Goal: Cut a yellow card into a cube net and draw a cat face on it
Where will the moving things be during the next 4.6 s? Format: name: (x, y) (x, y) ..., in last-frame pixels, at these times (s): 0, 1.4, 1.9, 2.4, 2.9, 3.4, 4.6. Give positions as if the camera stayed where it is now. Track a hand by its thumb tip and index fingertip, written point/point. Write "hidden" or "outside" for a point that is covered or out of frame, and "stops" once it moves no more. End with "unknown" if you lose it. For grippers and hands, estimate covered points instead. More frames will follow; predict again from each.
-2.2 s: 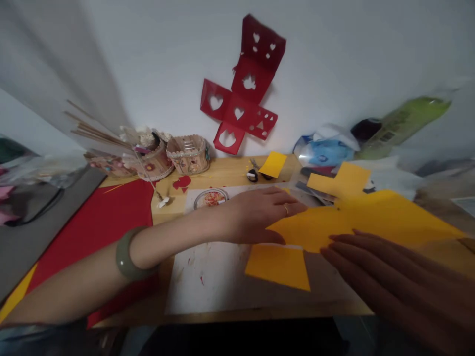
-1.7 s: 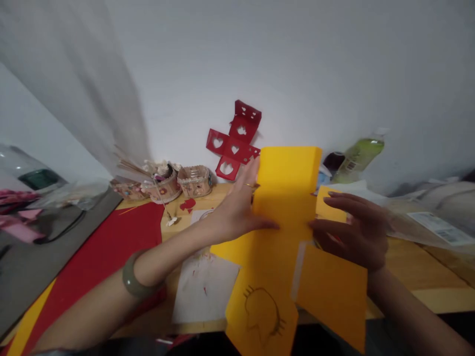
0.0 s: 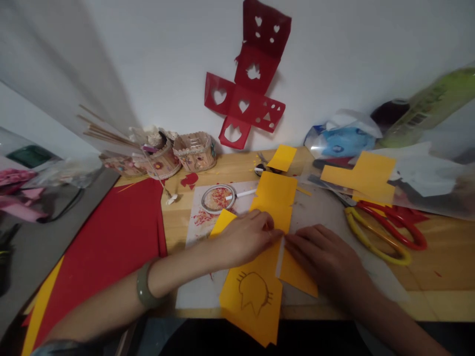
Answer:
yellow card cube net with cat face: (266, 247) (264, 243) (268, 236) (270, 235) (268, 235) (267, 239) (265, 243)
black-handled scissors: (262, 168) (262, 168) (262, 168) (262, 168) (262, 168) (263, 168) (337, 222)
small folded yellow card piece: (282, 158) (282, 158) (282, 158) (282, 158) (282, 158) (288, 144) (291, 157)
left hand: (276, 240)/(280, 235) (269, 245)/(278, 240) (272, 249)/(276, 245) (276, 249)/(277, 248) (275, 250)/(277, 247) (275, 249)/(278, 246) (272, 250)/(282, 245)
right hand: (291, 244)/(287, 241) (299, 252)/(287, 248) (310, 183)/(299, 182) (259, 168)/(262, 165) (252, 172)/(254, 171) (261, 171)/(267, 167) (336, 226)/(337, 211)

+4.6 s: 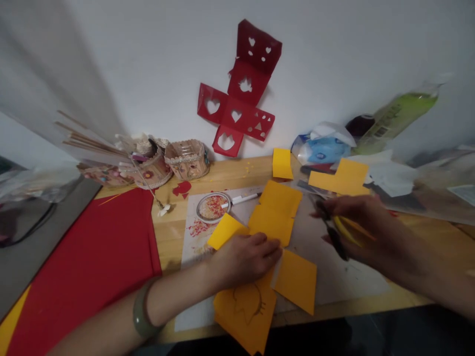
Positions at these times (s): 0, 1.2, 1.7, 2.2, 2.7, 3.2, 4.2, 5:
black-handled scissors: (330, 225) (320, 266) (318, 267) (320, 267) (319, 267) (318, 266) (315, 264) (331, 242)
right hand: (328, 230)/(329, 215) (330, 278)/(312, 257) (341, 286)/(310, 260) (355, 285)/(309, 256) (359, 290)/(314, 261) (355, 290)/(311, 261) (344, 278)/(308, 259) (341, 250)/(334, 231)

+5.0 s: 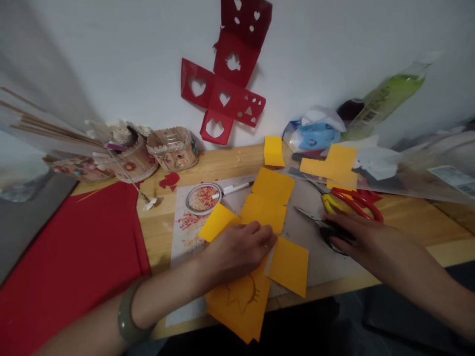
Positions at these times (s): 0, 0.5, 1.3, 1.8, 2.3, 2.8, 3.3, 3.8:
black-handled scissors: (322, 225) (323, 226) (317, 215) stops
left hand: (261, 246)/(270, 242) (260, 243)/(271, 240) (263, 248)/(274, 239) (262, 247)/(274, 239) (262, 246)/(274, 238) (262, 247)/(273, 240) (204, 207)/(223, 192) (252, 332)/(263, 302)
right hand: (332, 233)/(325, 215) (331, 233)/(324, 216) (290, 274)/(268, 267) (292, 275)/(269, 263) (291, 277)/(268, 268) (294, 272)/(272, 265) (296, 305)/(281, 283) (305, 283)/(284, 268)

